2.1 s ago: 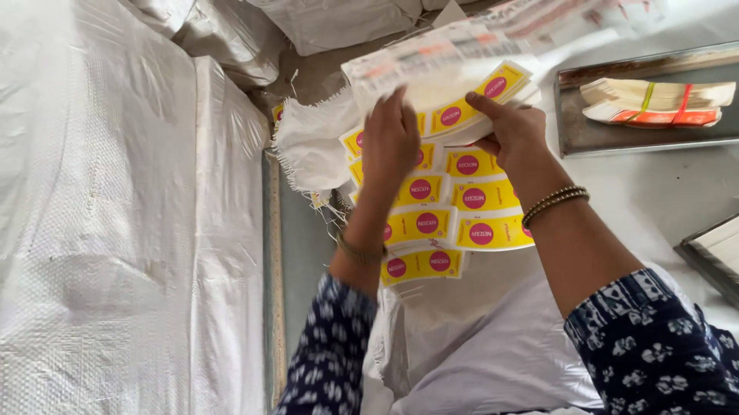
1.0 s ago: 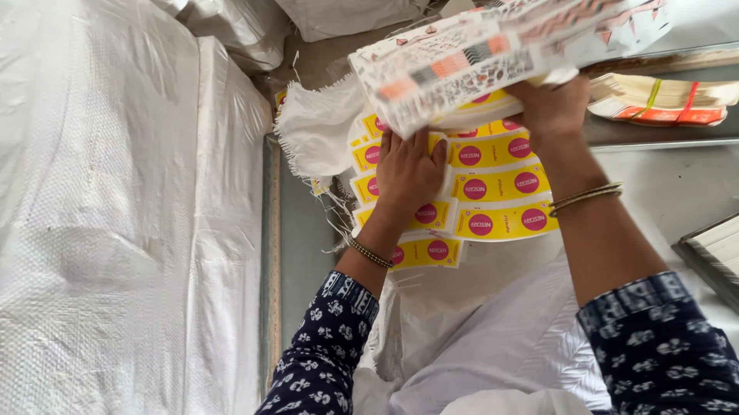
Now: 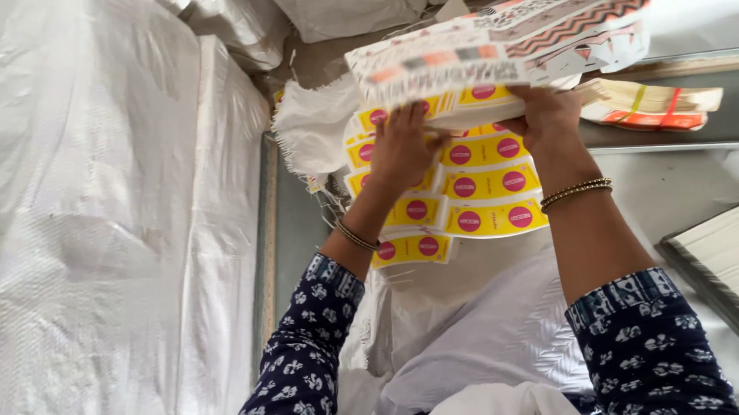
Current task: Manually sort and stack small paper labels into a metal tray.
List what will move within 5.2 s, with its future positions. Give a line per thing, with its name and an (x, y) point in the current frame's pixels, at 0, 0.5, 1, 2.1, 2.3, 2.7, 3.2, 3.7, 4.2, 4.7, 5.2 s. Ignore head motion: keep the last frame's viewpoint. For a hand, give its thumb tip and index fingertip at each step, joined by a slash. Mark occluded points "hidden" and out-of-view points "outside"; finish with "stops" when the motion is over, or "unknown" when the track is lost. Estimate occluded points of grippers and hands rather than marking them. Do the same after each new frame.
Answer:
stack of yellow paper labels: (479, 104) (485, 86) (544, 56) outside outside outside outside outside outside outside (609, 396)
left hand: (445, 137)/(422, 103) (458, 103)/(446, 72) (471, 88)/(462, 67) outside outside outside/(568, 409) outside outside outside (481, 380)/(523, 329) (491, 355)/(532, 316)
right hand: (516, 75)/(519, 77) (526, 50)/(526, 60) (575, 48)/(574, 43) outside unknown

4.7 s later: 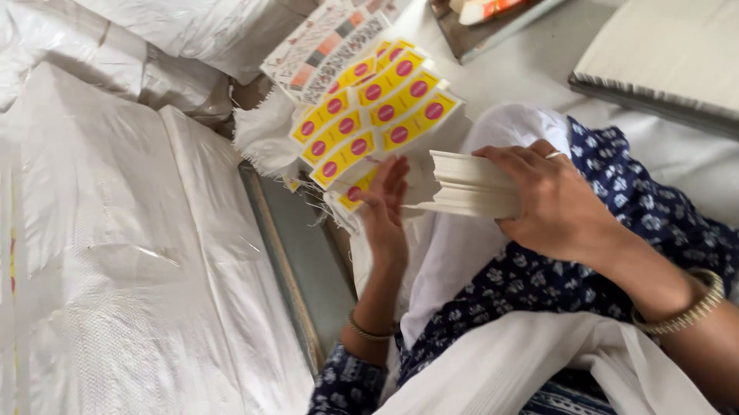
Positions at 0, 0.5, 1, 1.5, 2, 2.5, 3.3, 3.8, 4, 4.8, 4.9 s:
stack of yellow paper labels: (485, 187) (469, 169) (497, 174) (495, 170) (507, 161) (500, 154) (528, 157) (508, 155) (509, 155) (523, 162) (522, 162)
left hand: (364, 195)/(397, 161) (388, 190)/(420, 159) (517, 197)/(485, 126) (503, 195)/(473, 122) (475, 174)/(505, 121) (415, 156)/(440, 119) (531, 137)/(513, 98) (402, 165)/(426, 122) (486, 148)/(468, 88) (527, 145)/(515, 118) (524, 145)/(509, 128)
right hand: (503, 220)/(483, 150) (485, 201)/(479, 137) (536, 183)/(550, 111) (487, 201)/(507, 129) (523, 203)/(539, 127) (501, 193)/(525, 120) (519, 187)/(555, 119) (522, 196)/(551, 115) (520, 197)/(545, 117) (510, 199)/(538, 121) (502, 201)/(536, 122)

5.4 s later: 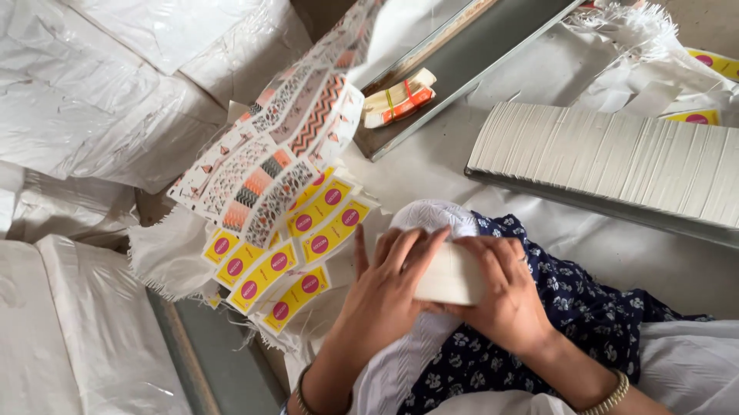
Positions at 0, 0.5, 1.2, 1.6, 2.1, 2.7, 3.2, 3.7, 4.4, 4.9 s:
stack of yellow paper labels: (445, 273) (438, 271) (436, 280) (438, 272) (441, 262) (438, 267) (434, 271) outside outside outside
left hand: (438, 308)/(443, 228) (441, 307)/(421, 230) (440, 307)/(431, 240) (428, 282)/(435, 236) (343, 270)/(366, 229) (359, 286)/(376, 224) (421, 296)/(414, 237) (582, 209)/(592, 164) (618, 217)/(629, 190) outside
right hand: (442, 301)/(465, 238) (499, 266)/(487, 215) (423, 314)/(442, 228) (441, 300)/(449, 222) (450, 295)/(462, 222) (442, 293)/(451, 233) (469, 305)/(456, 234) outside outside outside

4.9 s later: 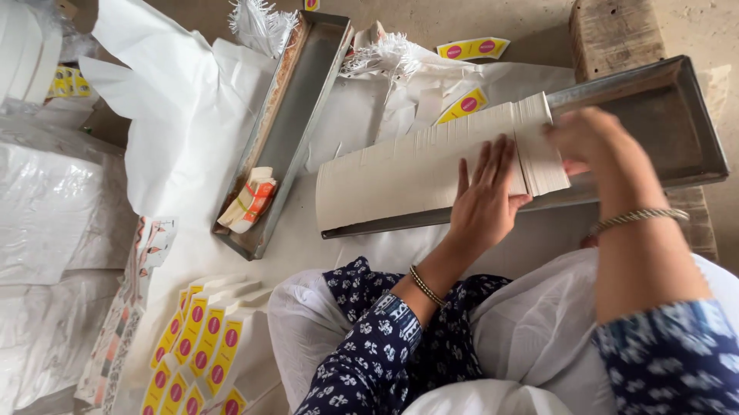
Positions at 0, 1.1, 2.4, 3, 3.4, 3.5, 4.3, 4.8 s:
stack of yellow paper labels, three wide: (208, 342) (208, 342) (208, 342) (208, 342) (208, 342) (208, 342) (177, 348) (181, 340)
left hand: (530, 199)/(501, 142) (561, 210)/(577, 158) outside outside (251, 341)/(223, 334) (257, 339)/(212, 332) (185, 368)/(170, 357) (157, 377)/(147, 371)
right hand: (545, 127)/(562, 132) (574, 111)/(576, 106) unknown

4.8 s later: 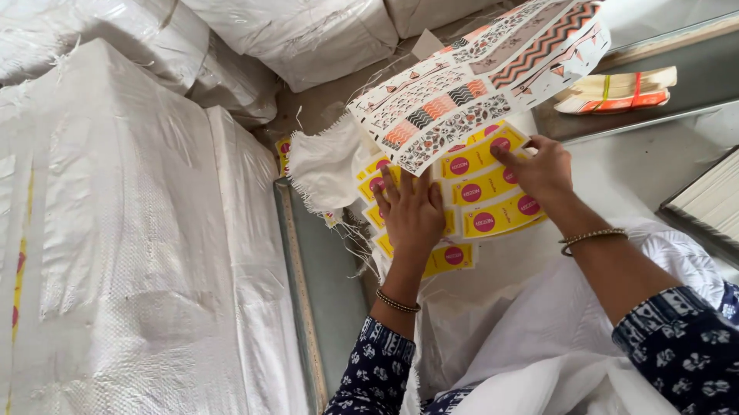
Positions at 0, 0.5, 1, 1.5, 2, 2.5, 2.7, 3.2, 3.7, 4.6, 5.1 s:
stack of yellow paper labels, three wide: (491, 184) (487, 189) (621, 188) outside outside outside outside outside outside outside outside
left hand: (436, 187)/(424, 169) (429, 182)/(414, 154) (428, 186)/(416, 160) (673, 376)/(700, 355) outside outside outside outside outside outside outside
right hand: (491, 151)/(515, 152) (449, 153)/(469, 159) (635, 127)/(641, 140) (730, 365)/outside outside outside outside outside outside outside outside

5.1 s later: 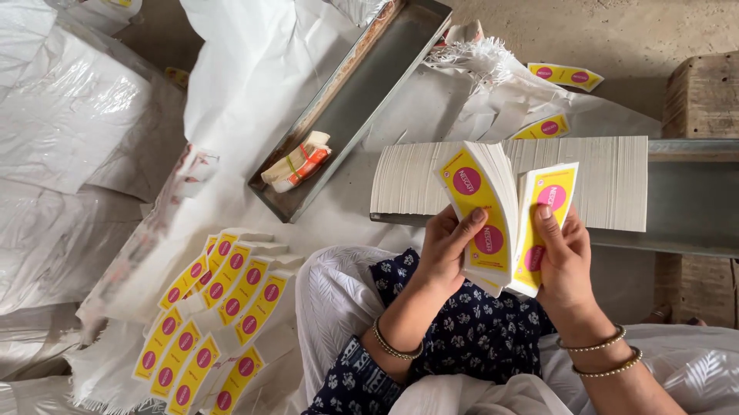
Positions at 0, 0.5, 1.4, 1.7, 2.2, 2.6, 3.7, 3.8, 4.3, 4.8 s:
stack of yellow paper labels, three wide: (508, 219) (408, 183) (342, 290) (348, 275) (352, 279) (349, 269) (339, 269) (338, 272) (347, 278) (339, 274)
left hand: (481, 220)/(488, 212) (412, 186)/(408, 176) (344, 328)/(311, 283) (279, 345)/(281, 292) (281, 326)/(280, 275) (323, 258)/(310, 237) (263, 313)/(257, 272) (266, 323)/(270, 277) (276, 323)/(270, 273) (310, 249)/(311, 235)
right hand: (545, 208)/(532, 200) (569, 193)/(560, 198) (370, 300)/(343, 254) (364, 295)/(342, 243) (367, 297)/(353, 254) (373, 256)/(356, 214) (351, 289)/(331, 232) (351, 287)/(337, 235) (352, 294)/(343, 252) (335, 298)/(337, 246)

